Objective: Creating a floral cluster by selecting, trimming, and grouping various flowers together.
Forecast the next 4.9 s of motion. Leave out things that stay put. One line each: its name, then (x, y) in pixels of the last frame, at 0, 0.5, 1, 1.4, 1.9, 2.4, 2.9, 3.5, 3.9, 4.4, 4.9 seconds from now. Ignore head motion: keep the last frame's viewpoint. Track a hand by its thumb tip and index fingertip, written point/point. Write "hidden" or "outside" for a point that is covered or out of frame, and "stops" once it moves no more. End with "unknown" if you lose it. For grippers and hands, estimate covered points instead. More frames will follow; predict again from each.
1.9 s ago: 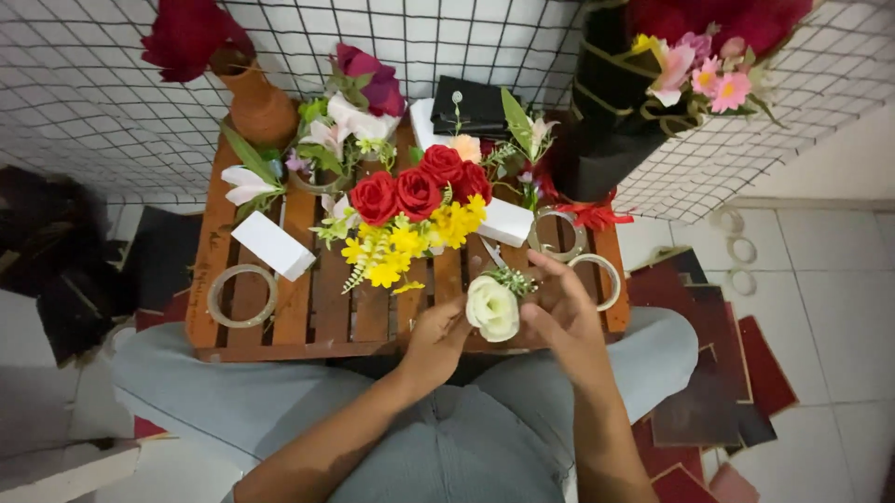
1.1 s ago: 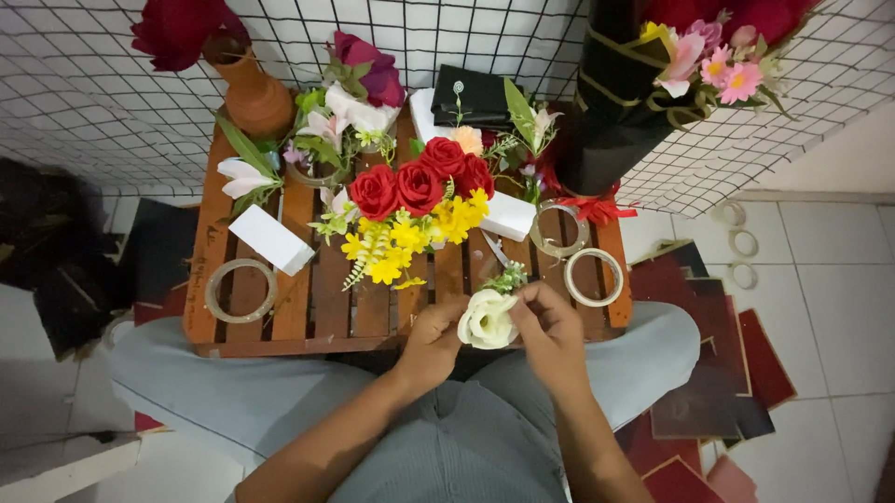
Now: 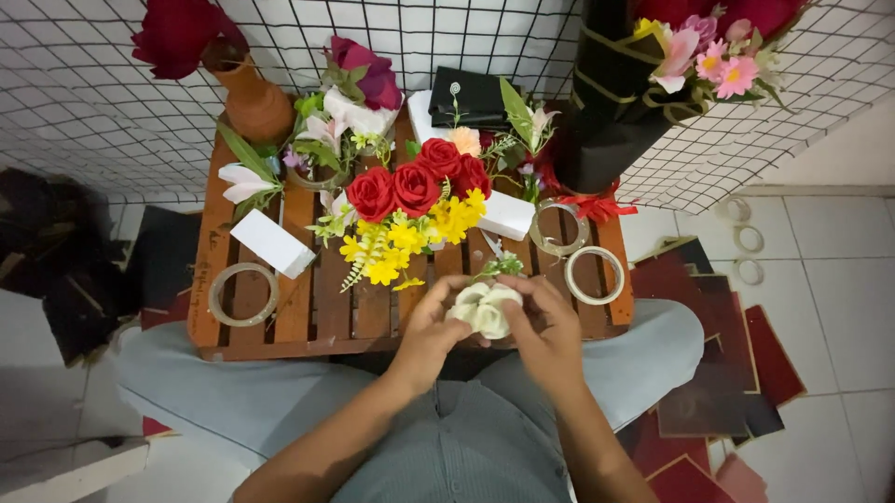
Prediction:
white rose with green sprig: (485, 307) (485, 299) (474, 301) (472, 307) (475, 311) (477, 309) (482, 310) (480, 288) (475, 287) (484, 295) (484, 287)
left hand: (474, 329)/(478, 284) (472, 319)/(476, 283) (467, 306)/(472, 284) (478, 318)/(480, 288) (477, 321)/(482, 288) (480, 304)/(482, 293) (466, 308)/(481, 299) (463, 282)/(478, 285) (465, 284)/(470, 273) (475, 307)/(480, 280) (473, 288)/(477, 267)
right hand: (508, 298)/(499, 280) (496, 304)/(508, 274) (486, 309)/(495, 285) (489, 304)/(489, 289) (493, 295)/(487, 311) (480, 303)/(486, 298) (502, 290)/(493, 313) (496, 307)/(514, 270) (499, 297)/(503, 284) (519, 276)/(509, 286) (493, 299)/(511, 268)

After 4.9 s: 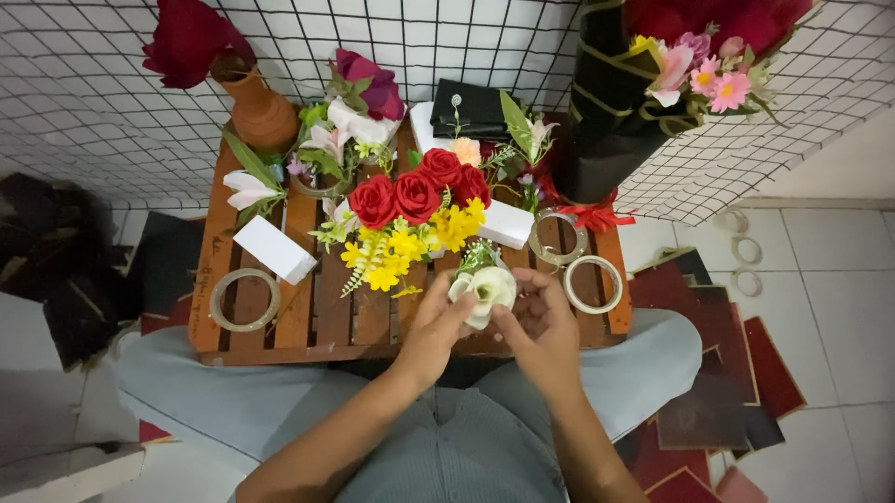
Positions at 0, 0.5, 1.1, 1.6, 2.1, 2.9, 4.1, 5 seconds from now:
left hand: (474, 294)/(478, 274) (476, 296)/(476, 286) (466, 297)/(472, 283) (468, 298)/(477, 286) (474, 301)/(483, 290) (471, 293)/(482, 297) (455, 287)/(467, 287) (494, 307)/(473, 282)
right hand: (493, 305)/(511, 275) (501, 311)/(506, 278) (500, 304)/(507, 281) (504, 310)/(502, 287) (499, 311)/(498, 281) (493, 299)/(493, 297) (491, 305)/(488, 299) (508, 304)/(485, 282)

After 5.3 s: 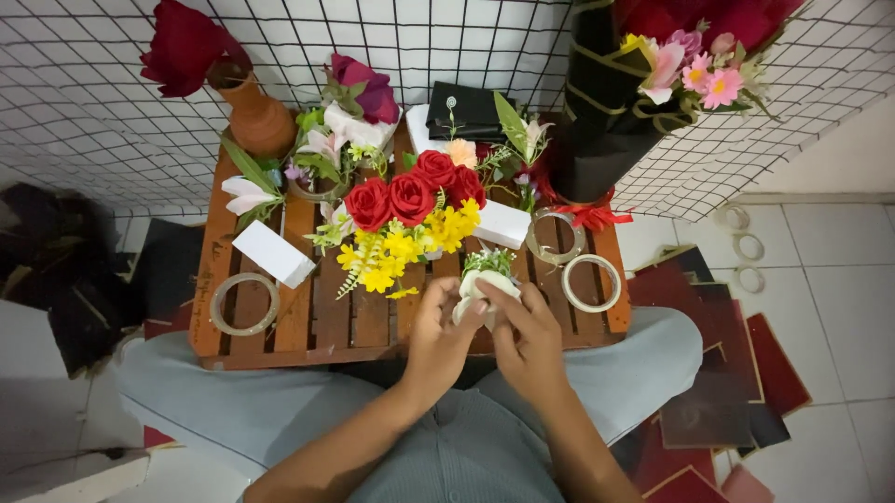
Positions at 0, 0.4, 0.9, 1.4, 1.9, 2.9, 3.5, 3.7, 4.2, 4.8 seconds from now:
white rose with green sprig: (484, 293) (492, 298) (485, 303) (490, 299) (490, 302) (486, 305) (496, 299) (497, 306) (489, 306) (486, 301)
left hand: (486, 301)/(475, 285) (487, 307)/(475, 290) (463, 287)/(471, 291) (495, 311)/(480, 285) (491, 319)/(476, 287) (472, 303)/(472, 285) (471, 312)/(484, 283) (484, 322)/(494, 283) (479, 318)/(489, 284) (478, 308)/(489, 286)
right hand: (511, 310)/(483, 281) (501, 315)/(485, 286) (500, 314)/(485, 284) (504, 312)/(500, 273) (504, 312)/(502, 275) (512, 300)/(507, 277) (519, 294)/(518, 288) (526, 290)/(523, 287) (530, 297)/(519, 293) (490, 327)/(490, 325)

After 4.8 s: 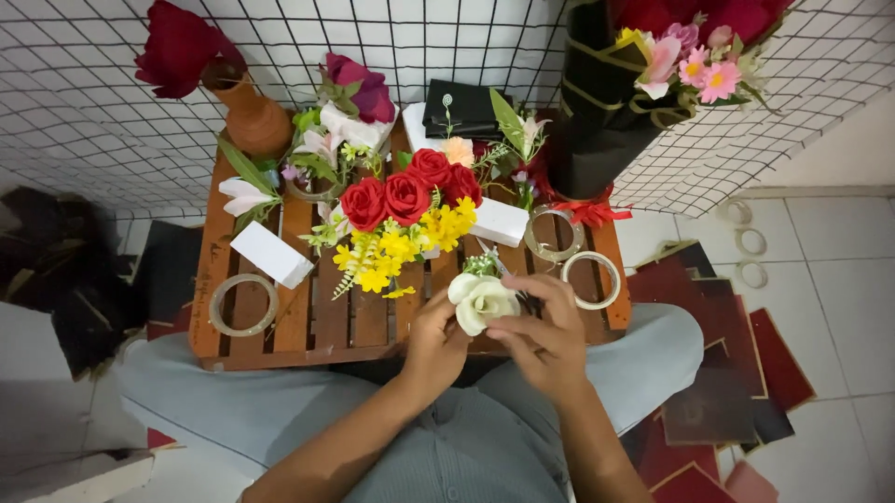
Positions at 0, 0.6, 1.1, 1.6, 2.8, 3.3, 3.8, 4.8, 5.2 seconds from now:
white rose with green sprig: (482, 300) (491, 298) (495, 297) (511, 305) (496, 325) (512, 330) (506, 327) (484, 287) (489, 287)
left hand: (475, 307)/(486, 285) (473, 314)/(481, 306) (482, 310)/(483, 328) (495, 310)/(482, 325) (472, 337)/(507, 323) (502, 331)/(510, 341) (505, 330)/(516, 334) (479, 286)/(493, 269) (485, 287)/(503, 270)
right hand: (487, 326)/(486, 324) (483, 307)/(496, 313) (477, 308)/(496, 316) (525, 334)/(541, 305) (505, 358)/(493, 331) (510, 350)/(509, 348) (503, 343)/(496, 327) (505, 324)/(516, 297) (490, 305)/(490, 301)

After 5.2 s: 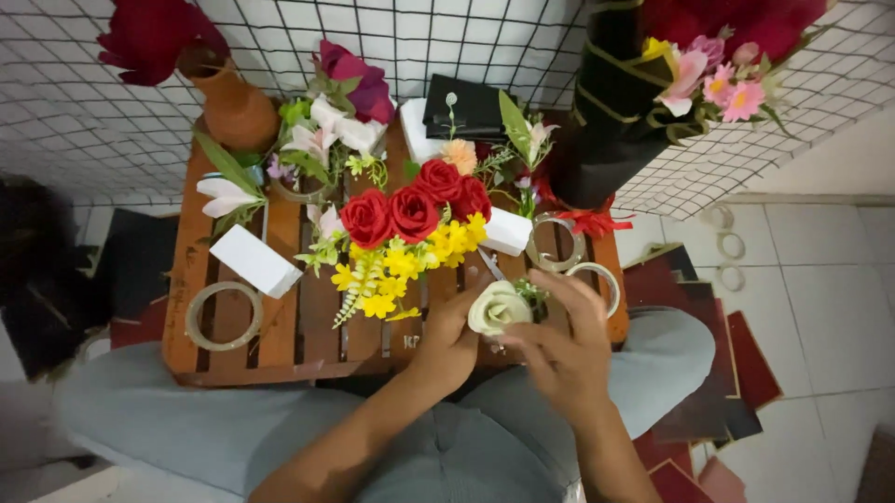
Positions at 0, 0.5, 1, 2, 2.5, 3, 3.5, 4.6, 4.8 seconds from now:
white rose with green sprig: (499, 310) (502, 308) (497, 311) (496, 319) (487, 325) (477, 317) (485, 330) (477, 342) (481, 354)
left hand: (493, 308)/(512, 290) (487, 311)/(501, 287) (476, 307)/(493, 297) (479, 322)/(495, 316) (480, 323)/(491, 305) (475, 321)/(476, 296) (473, 321)/(481, 303) (429, 356)/(454, 332) (469, 370)/(469, 338)
right hand: (504, 332)/(502, 328) (494, 329)/(494, 327) (502, 330)/(499, 319) (508, 338)/(506, 332) (518, 340)/(517, 346) (529, 334)/(526, 337) (502, 324)/(505, 331) (482, 335)/(482, 336) (482, 337)/(483, 340)

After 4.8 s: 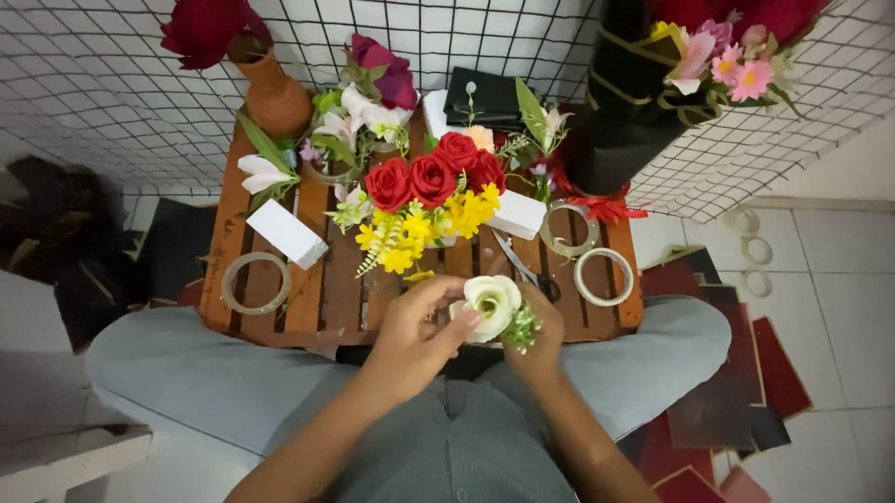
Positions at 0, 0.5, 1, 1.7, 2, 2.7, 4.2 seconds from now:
white rose with green sprig: (491, 309) (500, 297) (497, 307) (501, 300) (506, 304) (520, 301) (498, 302)
left hand: (479, 315)/(480, 292) (458, 295)/(471, 280) (488, 307)/(508, 274) (480, 292)/(509, 279) (483, 294)/(491, 264) (472, 304)/(489, 270) (486, 289)/(499, 288)
right hand: (493, 296)/(493, 300) (505, 292)/(505, 294) (502, 297)/(503, 294) (509, 294)/(506, 292) (506, 291)/(512, 280) (502, 304)/(507, 292) (516, 287)/(502, 278)

